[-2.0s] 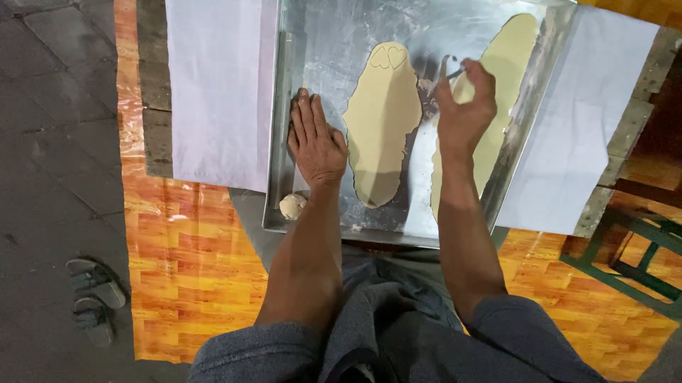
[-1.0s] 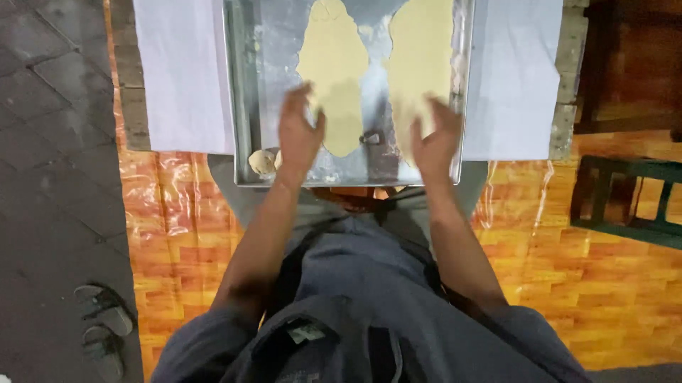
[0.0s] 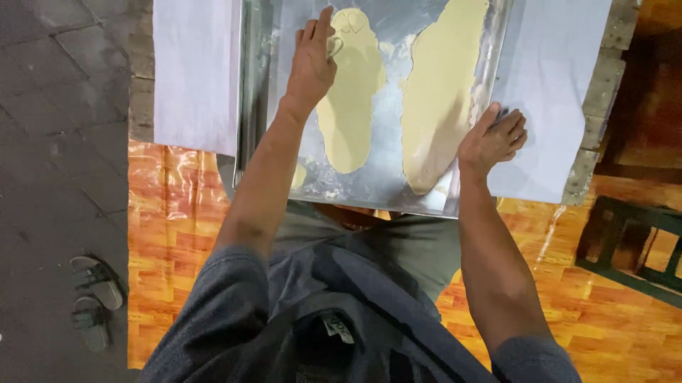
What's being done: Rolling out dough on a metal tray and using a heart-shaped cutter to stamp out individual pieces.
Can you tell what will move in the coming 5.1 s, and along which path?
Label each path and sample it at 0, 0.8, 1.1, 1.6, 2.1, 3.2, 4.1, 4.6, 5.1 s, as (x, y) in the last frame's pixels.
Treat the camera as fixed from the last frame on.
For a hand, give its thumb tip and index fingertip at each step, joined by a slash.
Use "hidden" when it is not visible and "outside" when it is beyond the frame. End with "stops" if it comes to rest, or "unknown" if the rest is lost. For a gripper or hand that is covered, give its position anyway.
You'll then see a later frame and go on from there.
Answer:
heart-shaped metal cutter: (334, 46) (335, 41) (335, 41) (336, 43) (337, 43) hidden (341, 40) (351, 57) (355, 54)
left hand: (321, 61)/(331, 10) (336, 55)/(331, 28) (337, 54)/(332, 27) (339, 57)/(333, 29) (349, 54)/(329, 22) (378, 1)/outside (345, 51)/(337, 33) (330, 61)/(359, 35) (352, 60)/(352, 49)

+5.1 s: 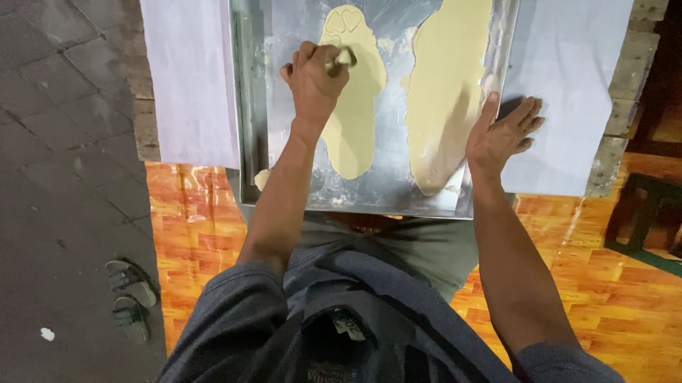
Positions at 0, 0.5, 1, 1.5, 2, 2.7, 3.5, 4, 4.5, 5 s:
heart-shaped metal cutter: (343, 59) (355, 55) (356, 53) (345, 45) (348, 48) (345, 47) (345, 48) (345, 48) hidden hidden
left hand: (340, 66)/(339, 55) (352, 63)/(350, 51) (356, 63)/(362, 42) (346, 59)/(346, 32) (350, 58)/(348, 37) (347, 58)/(346, 34) (347, 58)/(348, 34) (347, 59)/(348, 34) outside outside

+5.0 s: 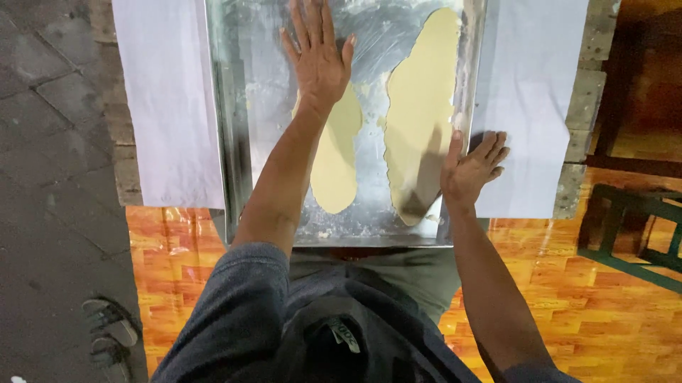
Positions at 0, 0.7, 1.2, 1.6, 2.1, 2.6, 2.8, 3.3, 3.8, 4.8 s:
heart-shaped metal cutter: hidden (330, 86) (328, 89) (304, 80) (271, 80) (270, 63) (272, 64) (322, 76) (331, 72) (321, 74)
left hand: (353, 37)/(322, 2) (335, 64)/(319, 30) (331, 98)/(329, 80) (329, 82)/(310, 66) (289, 79)/(273, 66) (288, 65)/(275, 54) (290, 61)/(272, 50) (337, 85)/(322, 70) (338, 75)/(327, 63) (267, 119)/(258, 96)
right hand: (455, 135)/(492, 133) (464, 131)/(501, 130) (465, 133)/(500, 133) (466, 133)/(503, 134) (437, 117)/(475, 114) (449, 109)/(485, 110) (449, 110)/(483, 110) (446, 119)/(482, 119) stops

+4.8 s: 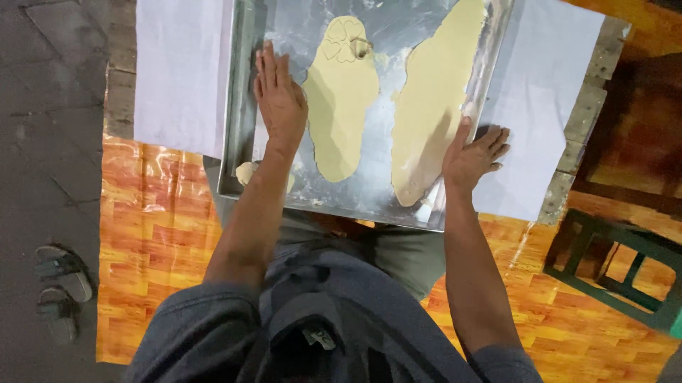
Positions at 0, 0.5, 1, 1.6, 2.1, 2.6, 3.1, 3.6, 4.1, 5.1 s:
left hand: (289, 83)/(286, 56) (289, 93)/(283, 65) (292, 92)/(283, 68) (293, 92)/(284, 69) (294, 92)/(284, 70) (294, 93)/(284, 70) (294, 95)/(284, 71) (295, 95)/(286, 72) (295, 92)/(284, 69) (294, 92)/(280, 68)
right hand: (465, 121)/(499, 129) (397, 96)/(427, 71) (359, 70)/(377, 50) (359, 67)/(371, 51) (360, 68)/(371, 50) (358, 69)/(370, 52) (377, 67)/(385, 50) (386, 27)/outside (332, 5)/outside outside

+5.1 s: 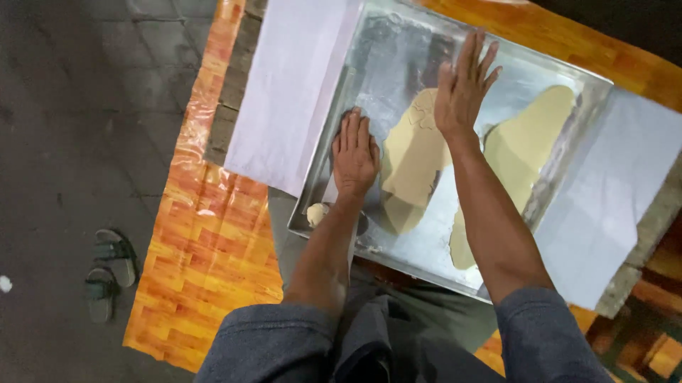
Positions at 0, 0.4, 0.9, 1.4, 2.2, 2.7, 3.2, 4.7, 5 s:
heart-shaped metal cutter: (450, 122) (450, 122) (450, 119) (485, 154) (416, 141) (413, 134) (408, 130) (408, 130) (410, 136)
left hand: (372, 141)/(364, 117) (374, 139)/(368, 117) (376, 139)/(370, 117) (375, 137)/(370, 117) (375, 142)/(368, 121) (377, 147)/(369, 121) (376, 147)/(368, 120) (375, 151)/(369, 122) (377, 154)/(369, 123)
right hand: (447, 63)/(471, 34) (441, 129)/(460, 111) (440, 124)/(454, 117) (467, 145)/(486, 143) (399, 141)/(416, 142) (399, 134)/(417, 135) (421, 129)/(430, 126) (408, 133)/(428, 120) (394, 140)/(416, 133)

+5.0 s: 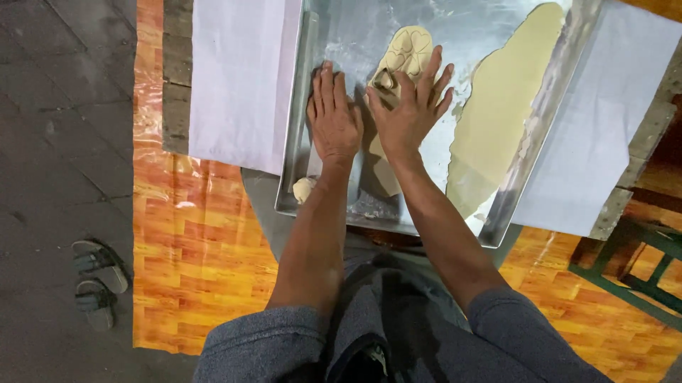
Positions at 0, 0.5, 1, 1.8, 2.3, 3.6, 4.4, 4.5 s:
heart-shaped metal cutter: (386, 82) (390, 85) (390, 83) (408, 86) (405, 85) hidden (404, 86) (406, 82)
left hand: (353, 108)/(338, 75) (353, 108)/(338, 75) (351, 106)/(339, 75) (352, 105)/(339, 74) (350, 102)/(340, 73) (350, 104)/(340, 75) (402, 97)/(398, 72) (403, 94)/(405, 70)
right hand: (370, 89)/(392, 78) (376, 82)/(390, 82) (374, 79)/(393, 82) (396, 94)/(410, 77) (394, 92)/(406, 77) (399, 29)/outside (527, 149)/(572, 139) (533, 148)/(575, 138)

